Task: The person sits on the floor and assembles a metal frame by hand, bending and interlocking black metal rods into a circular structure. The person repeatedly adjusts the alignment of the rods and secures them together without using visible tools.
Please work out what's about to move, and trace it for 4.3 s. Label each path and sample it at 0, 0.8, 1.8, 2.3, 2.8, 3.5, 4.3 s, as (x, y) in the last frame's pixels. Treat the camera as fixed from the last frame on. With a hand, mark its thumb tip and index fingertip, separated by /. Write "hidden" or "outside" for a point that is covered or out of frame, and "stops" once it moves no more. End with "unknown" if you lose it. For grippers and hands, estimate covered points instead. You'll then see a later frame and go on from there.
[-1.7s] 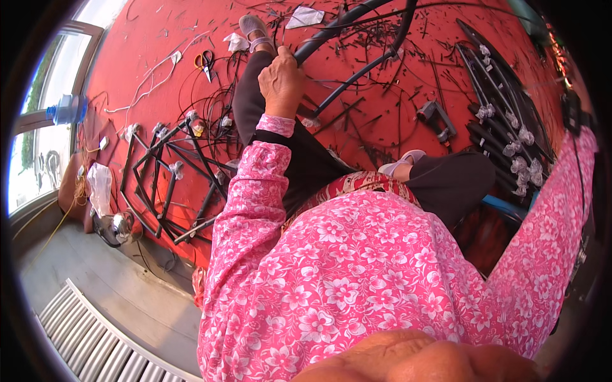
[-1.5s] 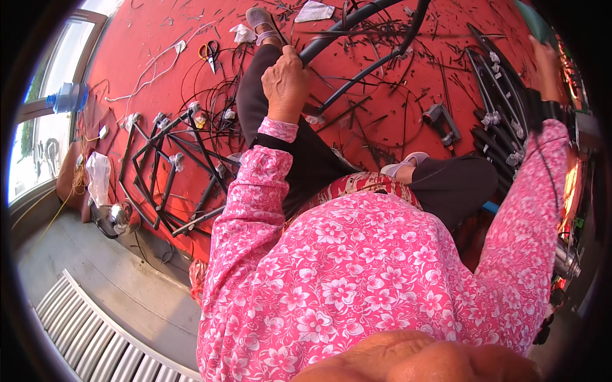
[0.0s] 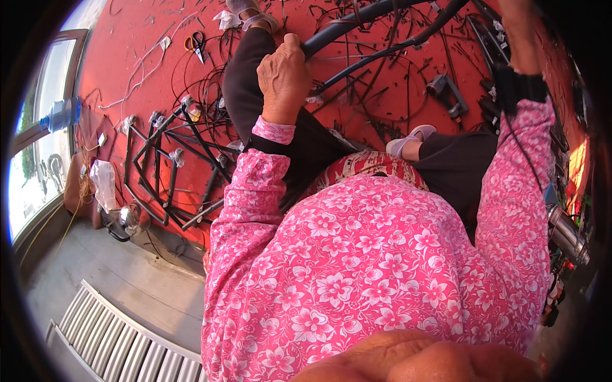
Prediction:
black metal tube frame: (368, 29) (365, 32) (329, 22) (338, 18) (358, 17) (373, 19) (340, 28)
long dark rattan strip: (394, 24) (333, 42) (357, 52) (463, 147) (431, 102) (371, 44) (401, 65)
left hand: (311, 55)/(295, 47) (310, 50)/(292, 44) (281, 28)/(262, 28) (294, 32)/(272, 29) (315, 44)/(297, 40) (316, 47)/(303, 44) (309, 44)/(285, 41)

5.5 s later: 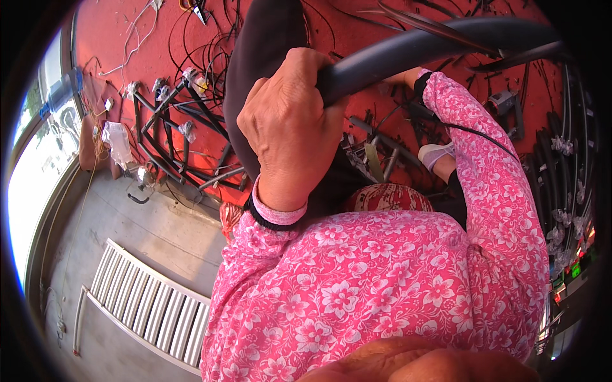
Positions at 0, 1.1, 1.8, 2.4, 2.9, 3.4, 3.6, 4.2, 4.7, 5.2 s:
black metal tube frame: (421, 46) (403, 30) (395, 22) (393, 23) (387, 19) (380, 18) (375, 18) (373, 22) (393, 45) (430, 80)
long dark rattan strip: (440, 31) (484, 57) (480, 47) (483, 49) (481, 43) (465, 47) (467, 48) (439, 53) (419, 68) (401, 93)
short dark rattan strip: hidden (362, 85) (362, 85) (362, 85) (362, 85) (362, 85) (360, 84) (367, 91) (372, 163) (351, 334)
left hand: (333, 87)/(325, 72) (332, 73)/(312, 55) (331, 63)/(317, 45) (334, 61)/(318, 42) (328, 53)/(309, 36) (322, 50)/(304, 36) (308, 48)/(298, 37) (316, 49)/(293, 30) (335, 83)/(311, 58) (355, 100)/(348, 85)
right hand: (375, 72)/(371, 58) (383, 65)/(381, 54) (372, 71)/(377, 69) (379, 66)/(379, 71) (376, 68)/(375, 74) (371, 73)/(371, 78) (371, 73)/(370, 79) (369, 69)/(368, 76) (378, 74)/(380, 81) (403, 127)/(405, 135)

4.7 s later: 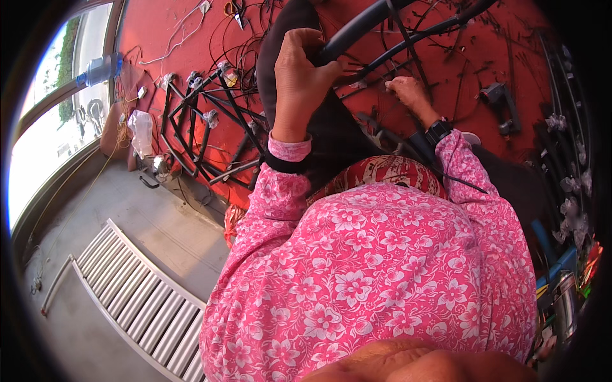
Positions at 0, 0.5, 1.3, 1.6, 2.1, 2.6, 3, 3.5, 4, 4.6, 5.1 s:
black metal tube frame: (387, 29) (427, 66) (437, 89) (441, 89) (427, 96) (424, 98) (430, 101) (439, 97) (455, 104) (449, 111) (460, 111)
long dark rattan strip: (411, 48) (403, 82) (431, 119) (431, 119) hidden hidden hidden hidden hidden hidden hidden
short dark rattan strip: (361, 90) (324, 254) (381, 120) (369, 125) (367, 100) (359, 79) (365, 90) (395, 96) (419, 94) (435, 94) (461, 94)
left hand: (341, 62)/(321, 38) (362, 90)/(355, 74) (393, 85)/(378, 63) (400, 98)/(377, 72) (397, 103)/(384, 72) (398, 109)/(395, 79) (392, 123)/(375, 86) (409, 119)/(404, 96) (414, 122)/(410, 110) (414, 131)/(412, 116) (427, 127)/(433, 114)
right hand: (390, 84)/(391, 92) (406, 114)/(410, 124) (406, 69)/(413, 80) (386, 83)/(389, 90) (374, 35)/(385, 38) (382, 42)/(398, 47) (404, 53)/(420, 57) (405, 49)/(419, 50) (406, 61)/(419, 64) stops

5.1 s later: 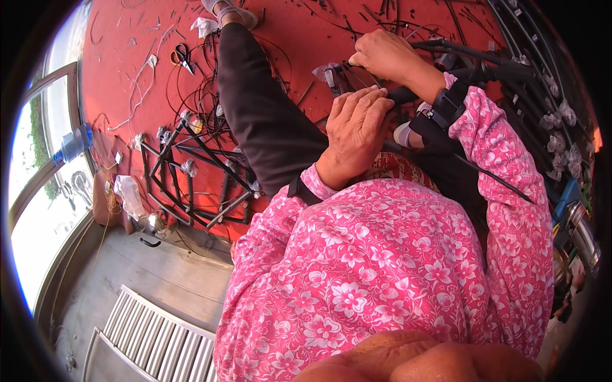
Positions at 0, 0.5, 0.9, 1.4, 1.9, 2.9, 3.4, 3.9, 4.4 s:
black metal tube frame: (413, 88) (434, 62) (447, 39) (430, 25) (425, 22) (454, 39) (453, 35) (453, 38) (425, 34)
long dark rattan strip: hidden (382, 39) (424, 91) (412, 73) (434, 30) (435, 96) (433, 79) (431, 62) (428, 46)
left hand: (388, 115)/(387, 101) (383, 83)/(379, 67) (382, 51)/(370, 39) (364, 28)/(349, 19) (367, 38)/(349, 27) (387, 49)/(371, 26) (399, 55)/(377, 36) (398, 56)/(396, 44) (362, 40)/(342, 25)
right hand: (353, 57)/(366, 56) (387, 31)/(389, 27) (428, 133)/(430, 126) (419, 121)/(412, 110) (447, 42)/(454, 31) (404, 28)/(404, 23) (375, 19)/(386, 16) (374, 22)/(383, 16) (520, 29)/(514, 19)

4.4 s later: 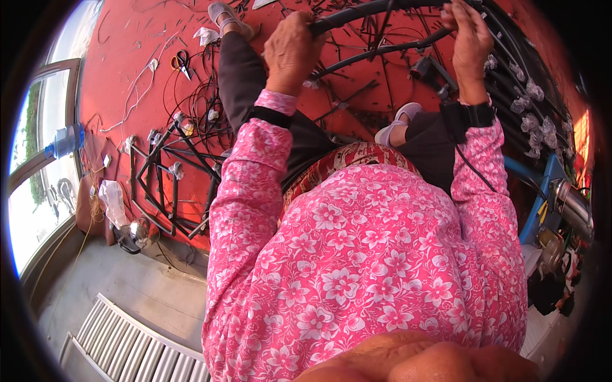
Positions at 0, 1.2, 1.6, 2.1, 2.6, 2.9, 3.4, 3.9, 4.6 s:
black metal tube frame: (378, 24) (251, 21) (126, 28) hidden hidden outside outside (133, 5) outside
long dark rattan strip: (381, 33) (369, 20) outside (228, 1) outside outside outside outside outside
left hand: (325, 34)/(308, 20) (155, 56)/(127, 69) (79, 93)/(63, 117) unknown
right hand: (458, 8)/(453, 1) (396, 65)/(393, 55) (464, 136)/(459, 123) (448, 42)/(449, 40) outside (382, 1)/(400, 6) unknown

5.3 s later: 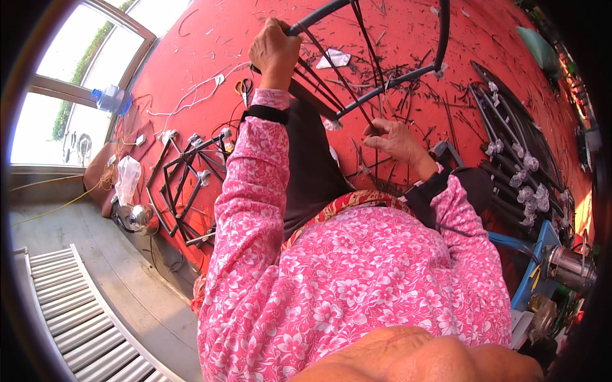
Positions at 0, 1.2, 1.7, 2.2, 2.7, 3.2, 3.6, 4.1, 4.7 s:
black metal tube frame: (368, 53) (386, 53) (376, 50) (307, 35) (247, 42) (212, 55) (245, 47) (269, 68) (287, 60)
long dark rattan strip: (339, 76) (317, 69) (364, 59) (365, 90) (384, 74) (388, 24) (407, 110) (413, 117) (394, 100)
left hand: (299, 37)/(284, 31) (310, 41)/(294, 38) (309, 42)/(297, 36) (260, 31)/(243, 33) (205, 55)/(192, 60) (174, 72)/(165, 75) (188, 62)/(182, 59) (214, 68)/(212, 64) (212, 51)/(209, 47)
right hand: (364, 145)/(365, 136) (331, 112)/(330, 113) (389, 82)/(393, 70) (391, 171)/(393, 176) (483, 192)/(484, 193) (570, 201)/(576, 189) (500, 109)/(499, 108) (531, 56)/(529, 56) (484, 120)/(490, 125)

